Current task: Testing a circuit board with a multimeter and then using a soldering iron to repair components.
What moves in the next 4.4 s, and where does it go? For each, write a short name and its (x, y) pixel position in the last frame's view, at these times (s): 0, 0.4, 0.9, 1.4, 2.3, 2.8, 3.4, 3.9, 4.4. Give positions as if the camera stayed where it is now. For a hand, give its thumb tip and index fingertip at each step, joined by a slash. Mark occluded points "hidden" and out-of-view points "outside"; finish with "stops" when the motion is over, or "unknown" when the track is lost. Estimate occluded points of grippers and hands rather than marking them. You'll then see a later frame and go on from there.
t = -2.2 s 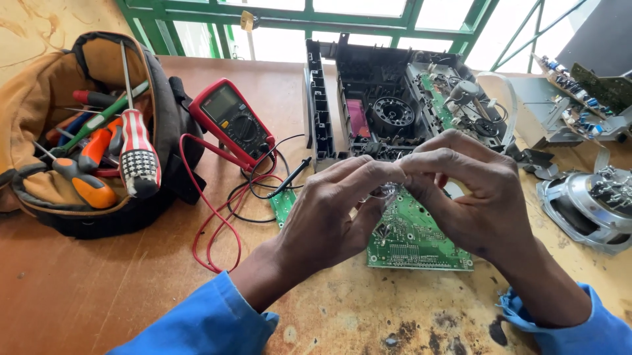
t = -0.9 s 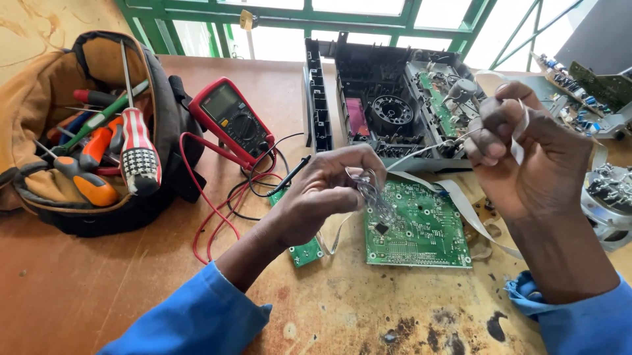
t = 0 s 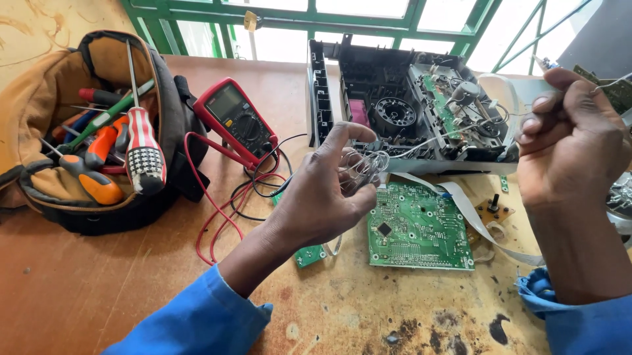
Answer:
bundle of solder wire: (367, 168) (382, 161) (369, 165) (376, 183) (318, 144) (368, 191) (337, 164) (331, 155) (330, 148)
left hand: (371, 189)/(378, 148) (380, 181)/(393, 137) (377, 167)/(362, 185) (406, 196)/(397, 176) (348, 128)/(348, 124) (407, 229)/(362, 205) (380, 160)/(370, 177) (361, 143)/(350, 167) (366, 151)/(354, 141)
right hand: (568, 89)/(550, 78) (439, 150)/(446, 105) (385, 192)/(383, 182) (393, 179)/(396, 179) (366, 216)/(368, 205) (387, 198)/(379, 202) (405, 191)/(397, 206) (405, 177)/(397, 175) (421, 166)/(411, 189)

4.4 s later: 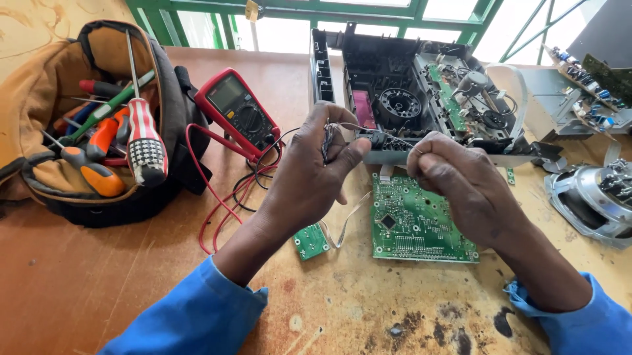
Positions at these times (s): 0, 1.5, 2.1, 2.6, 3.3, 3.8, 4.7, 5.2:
bundle of solder wire: (331, 140) (352, 179) (381, 196) outside outside outside (494, 231) (396, 231)
blue and grey soldering iron: hidden hidden outside outside outside outside outside (562, 178)
left hand: (368, 142)/(355, 132) (395, 190)/(377, 190) (419, 191)/(394, 204) outside outside outside (499, 269)/(455, 249) (398, 262)/(380, 237)
right hand: (424, 157)/(413, 181) (427, 170)/(423, 192) (603, 157)/(569, 174) outside outside outside outside (582, 165)/(550, 158)

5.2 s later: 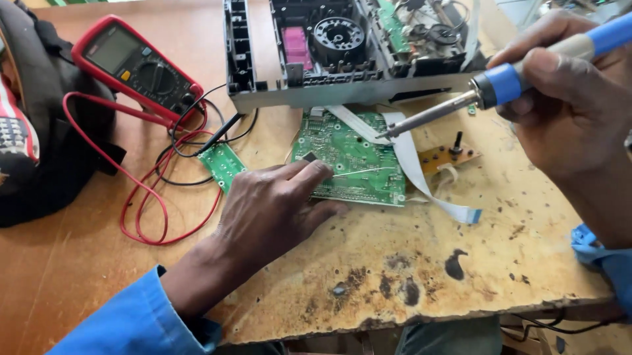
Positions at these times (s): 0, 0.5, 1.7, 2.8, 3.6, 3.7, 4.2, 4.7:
bundle of solder wire: (341, 175) (353, 177) (372, 201) hidden hidden hidden hidden hidden
blue and grey soldering iron: (513, 81) (499, 100) (505, 161) (497, 179) (492, 187) (494, 187) (491, 195) (493, 199)
left hand: (345, 208)/(323, 184) (334, 204)/(336, 187) (358, 216)/(354, 220) (358, 225)/(351, 230) stops
right hand: (535, 60)/(504, 61) (567, 85)/(496, 76) (516, 153)/(494, 137) (514, 177)/(493, 152) (510, 196)/(489, 166) (512, 196)/(492, 166) (503, 204)/(488, 174) (504, 212)/(489, 179)

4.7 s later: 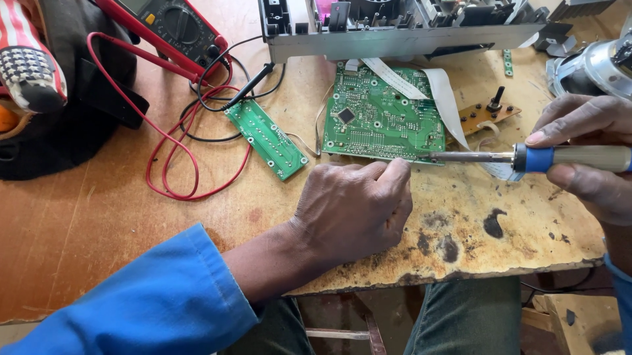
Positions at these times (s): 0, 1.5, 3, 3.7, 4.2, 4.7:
bundle of solder wire: hidden (415, 163) (415, 161) (400, 158) (371, 146) (338, 133)
blue and grey soldering iron: (541, 159) (531, 186) (535, 178) (536, 177) (512, 100) (478, 95)
large green circuit board: (383, 112) (383, 112) (383, 112) (383, 112) (375, 105) (370, 107)
left hand: (402, 183)/(388, 191) (403, 187)/(390, 192) (399, 182)/(387, 190) (403, 177)/(378, 167) (359, 148)/(326, 114) (334, 145)/(326, 152)
right hand: (552, 173)/(536, 140) (539, 204)/(531, 165) (546, 192)/(542, 159) (544, 191)/(540, 158) (529, 103)/(502, 77) (484, 101)/(476, 74)

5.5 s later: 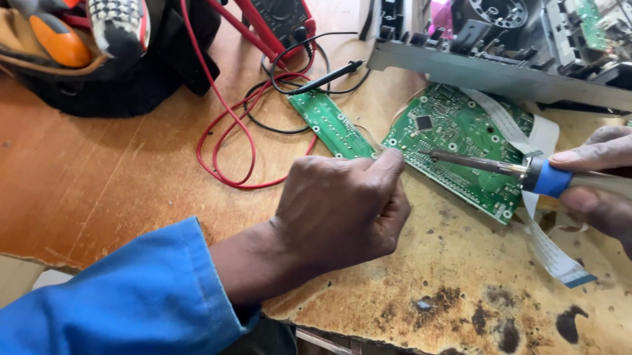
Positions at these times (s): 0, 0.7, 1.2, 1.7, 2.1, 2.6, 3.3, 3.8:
blue and grey soldering iron: (553, 179) (575, 176) (573, 175) (570, 174) (567, 173) (567, 167) (574, 156) hidden
left hand: (391, 183)/(382, 188) (392, 190)/(385, 186) stops
right hand: (571, 193)/(558, 160) (577, 162)/(567, 171) unknown

